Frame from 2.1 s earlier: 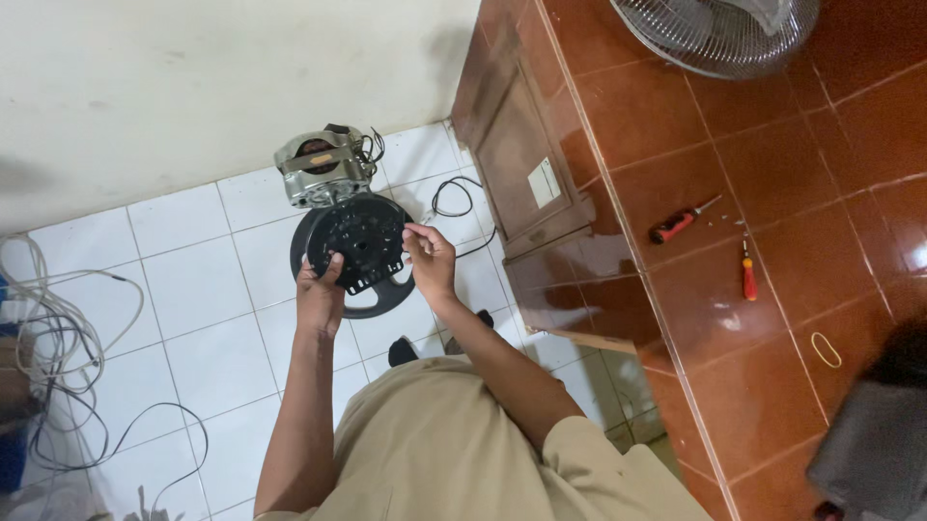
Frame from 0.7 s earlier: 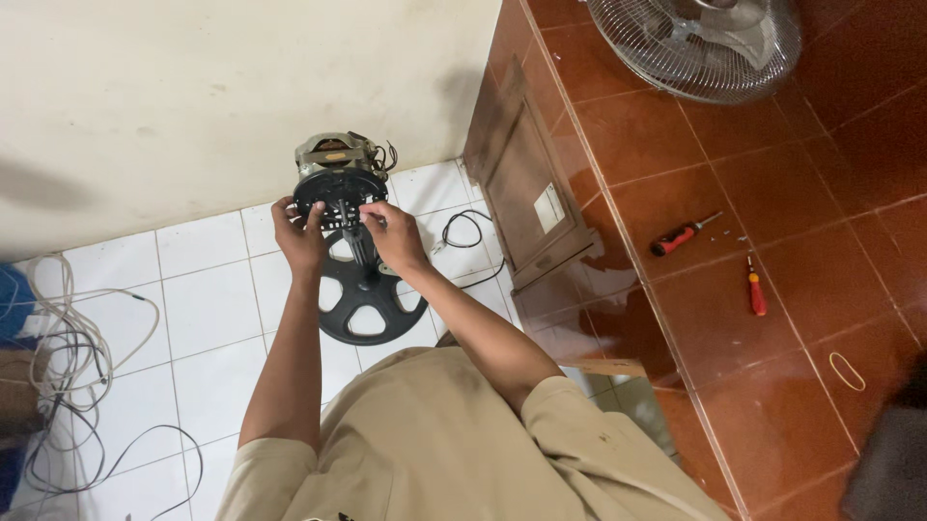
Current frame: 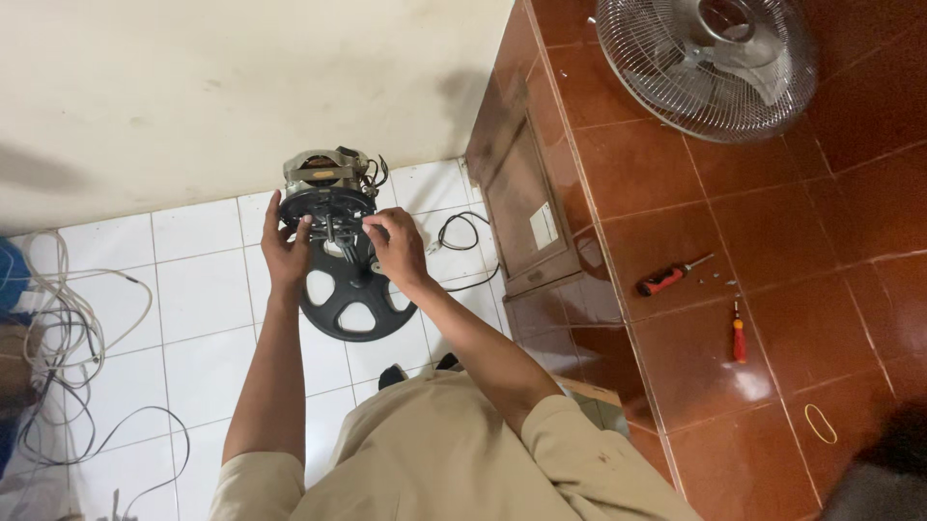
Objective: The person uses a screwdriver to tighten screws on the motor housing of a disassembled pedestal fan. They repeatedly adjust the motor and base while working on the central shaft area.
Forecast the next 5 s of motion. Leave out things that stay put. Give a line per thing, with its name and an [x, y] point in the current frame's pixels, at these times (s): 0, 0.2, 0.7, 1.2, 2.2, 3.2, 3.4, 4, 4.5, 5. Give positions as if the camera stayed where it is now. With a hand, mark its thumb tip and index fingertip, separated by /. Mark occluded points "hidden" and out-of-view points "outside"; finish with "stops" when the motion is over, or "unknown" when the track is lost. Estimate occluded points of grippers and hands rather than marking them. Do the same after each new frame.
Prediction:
black round plastic motor cover: [327, 213] [331, 214] [331, 204] [334, 194] [335, 185] [321, 194] [325, 193] [333, 190] [334, 180] [332, 179]
metal pedestal fan motor: [324, 172] [324, 172] [324, 172] [324, 172] [330, 148] [307, 153] [311, 152] [317, 150] [320, 145] [320, 142]
left hand: [309, 219]/[279, 191] [315, 219]/[288, 193] [323, 215]/[303, 187] [327, 203]/[308, 185] [322, 196]/[300, 183] [312, 213]/[300, 212] [313, 215]/[299, 211] [320, 209]/[289, 195] [317, 199]/[298, 199] [313, 194]/[300, 203]
right hand: [365, 226]/[368, 221] [358, 230]/[356, 222] [328, 214]/[324, 209] [334, 201]/[334, 195] [330, 195]/[333, 189] [328, 204]/[351, 178] [326, 204]/[352, 183] [321, 199]/[348, 184] [323, 193]/[330, 186] [317, 188]/[330, 193]

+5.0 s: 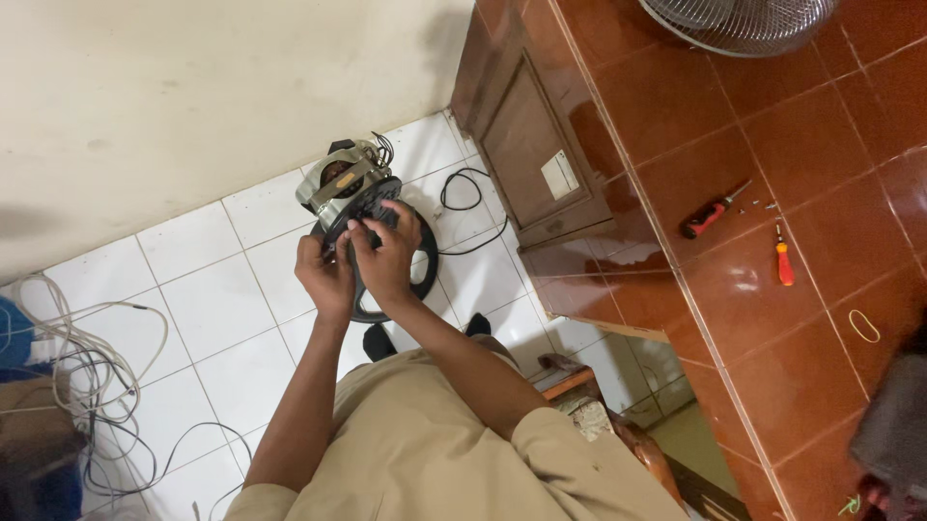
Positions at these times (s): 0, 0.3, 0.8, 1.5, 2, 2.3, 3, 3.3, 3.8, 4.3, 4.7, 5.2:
black round plastic motor cover: [359, 211] [364, 209] [368, 209] [365, 199] [369, 198] [372, 199] [371, 200] [375, 202] stops
metal pedestal fan motor: [340, 179] [345, 177] [346, 179] [344, 170] [347, 167] [350, 168] [350, 170] [357, 174] stops
left hand: [343, 232]/[333, 246] [347, 234]/[333, 245] [350, 229]/[325, 232] [350, 224]/[318, 204] [356, 218]/[323, 199] [357, 219]/[325, 197] [356, 223]/[324, 204] [360, 228]/[329, 207] stops
right hand: [349, 227]/[363, 227] [354, 225]/[364, 224] [398, 228]/[399, 226] [407, 231]/[405, 226] [404, 229]/[401, 222] [403, 234]/[402, 227] [388, 223]/[388, 215] [381, 224]/[377, 218] [374, 226]/[374, 221] [371, 224]/[379, 220] [367, 225]/[383, 219] [368, 230]/[375, 224]

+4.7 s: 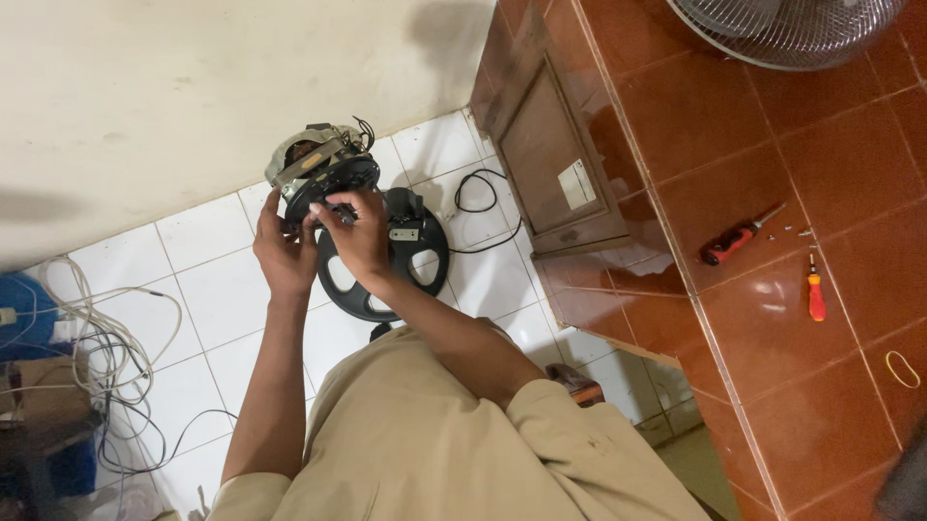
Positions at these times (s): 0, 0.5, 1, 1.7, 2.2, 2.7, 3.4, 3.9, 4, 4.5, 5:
black round plastic motor cover: [332, 187] [333, 189] [333, 188] [333, 185] [336, 186] [328, 196] [342, 210] [329, 219] [322, 222] stops
metal pedestal fan motor: [311, 156] [315, 158] [316, 158] [316, 157] [314, 153] [294, 159] [307, 172] [306, 183] [305, 175] stops
left hand: [312, 214]/[276, 187] [314, 213]/[275, 188] [311, 213]/[275, 187] [314, 212]/[278, 188] [316, 207]/[284, 189] [316, 221]/[288, 208] [331, 233]/[307, 229] [315, 249]/[282, 236] [315, 255]/[277, 241] [384, 321]/[380, 317] [427, 305]/[426, 304]
right hand: [314, 208]/[333, 202] [313, 212]/[322, 207] [311, 208]/[327, 210] [316, 216]/[322, 207] [362, 220]/[368, 211] [482, 255]/[481, 252] [440, 283]/[444, 279] [423, 300]/[425, 299] [420, 302]/[422, 301] [421, 308]/[424, 307] [444, 311]/[446, 309]

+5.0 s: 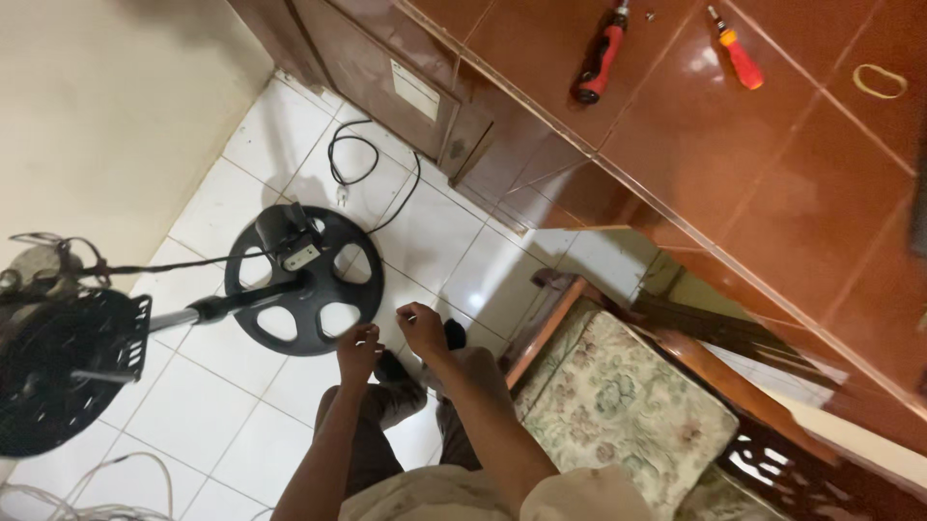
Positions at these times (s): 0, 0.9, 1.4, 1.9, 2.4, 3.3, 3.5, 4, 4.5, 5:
red and black screwdriver: [604, 51] [604, 51] [604, 51] [604, 51] [604, 51] [604, 51] [604, 51] [604, 51] [589, 98] [568, 112]
left hand: [375, 325]/[374, 324] [390, 309]/[386, 307] [390, 319]/[387, 315] [397, 325]/[394, 321] [385, 315]/[388, 314] [401, 281]/[409, 279] [419, 268]/[428, 265] [477, 257]/[468, 246] [540, 214]/[535, 209] [517, 197]/[512, 188]
right hand: [398, 317]/[400, 312] [396, 295]/[398, 293] [402, 297]/[397, 290] [403, 300]/[402, 298] [392, 301]/[393, 299] [415, 284]/[410, 274] [445, 284]/[439, 262] [627, 146]/[624, 141] [717, 41]/[712, 72] [668, 86]/[679, 109]

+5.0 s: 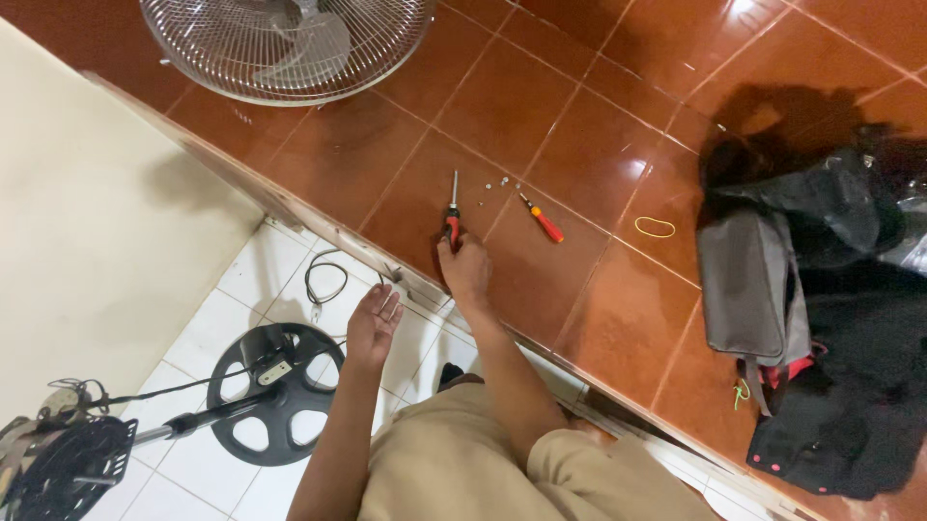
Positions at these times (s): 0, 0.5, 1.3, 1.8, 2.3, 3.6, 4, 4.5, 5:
red and black screwdriver: [452, 221] [353, 291] [153, 513] [154, 518] [197, 485] [150, 498] [137, 506] [120, 520] [115, 512]
small metal screw: hidden hidden [102, 508] outside [148, 496] [139, 445] [139, 444] [130, 449] [62, 480]
left hand: [376, 294]/[380, 287] [302, 335]/[306, 328] [103, 517]/[96, 510] outside [143, 505]/[142, 493] [133, 448]/[148, 441] [134, 449]/[147, 443] [122, 457]/[138, 446] [109, 471]/[121, 463]
right hand: [441, 240]/[455, 248] [358, 314]/[364, 318] [228, 486]/[220, 470] [233, 478]/[221, 464] [264, 454]/[249, 436] [202, 486]/[207, 458] [194, 491]/[200, 466] [183, 503]/[186, 474] [170, 498]/[181, 469]

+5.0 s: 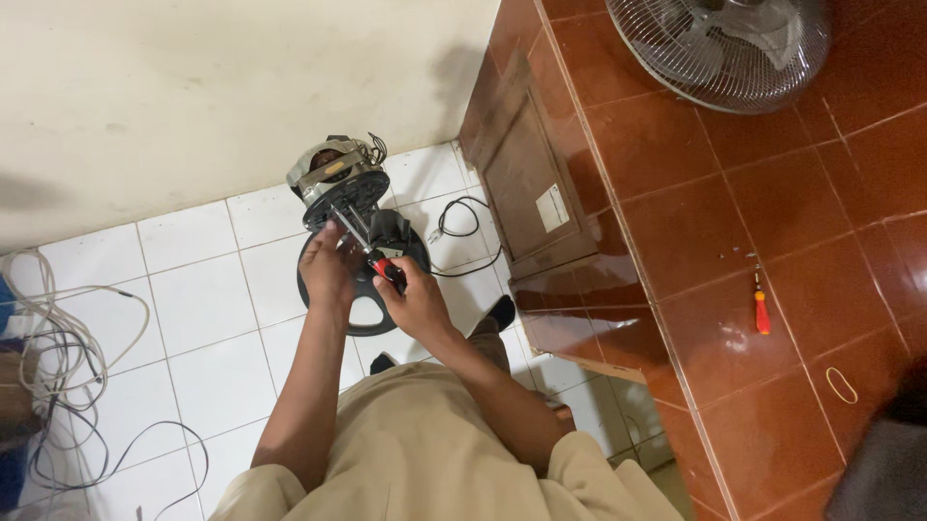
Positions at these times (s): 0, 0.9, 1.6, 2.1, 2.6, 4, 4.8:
left hand: [328, 225]/[334, 226] [321, 221]/[316, 210] [319, 213]/[314, 197] [323, 210]/[316, 196] [325, 215]/[318, 198] [316, 202]/[305, 202] [324, 213]/[311, 220]

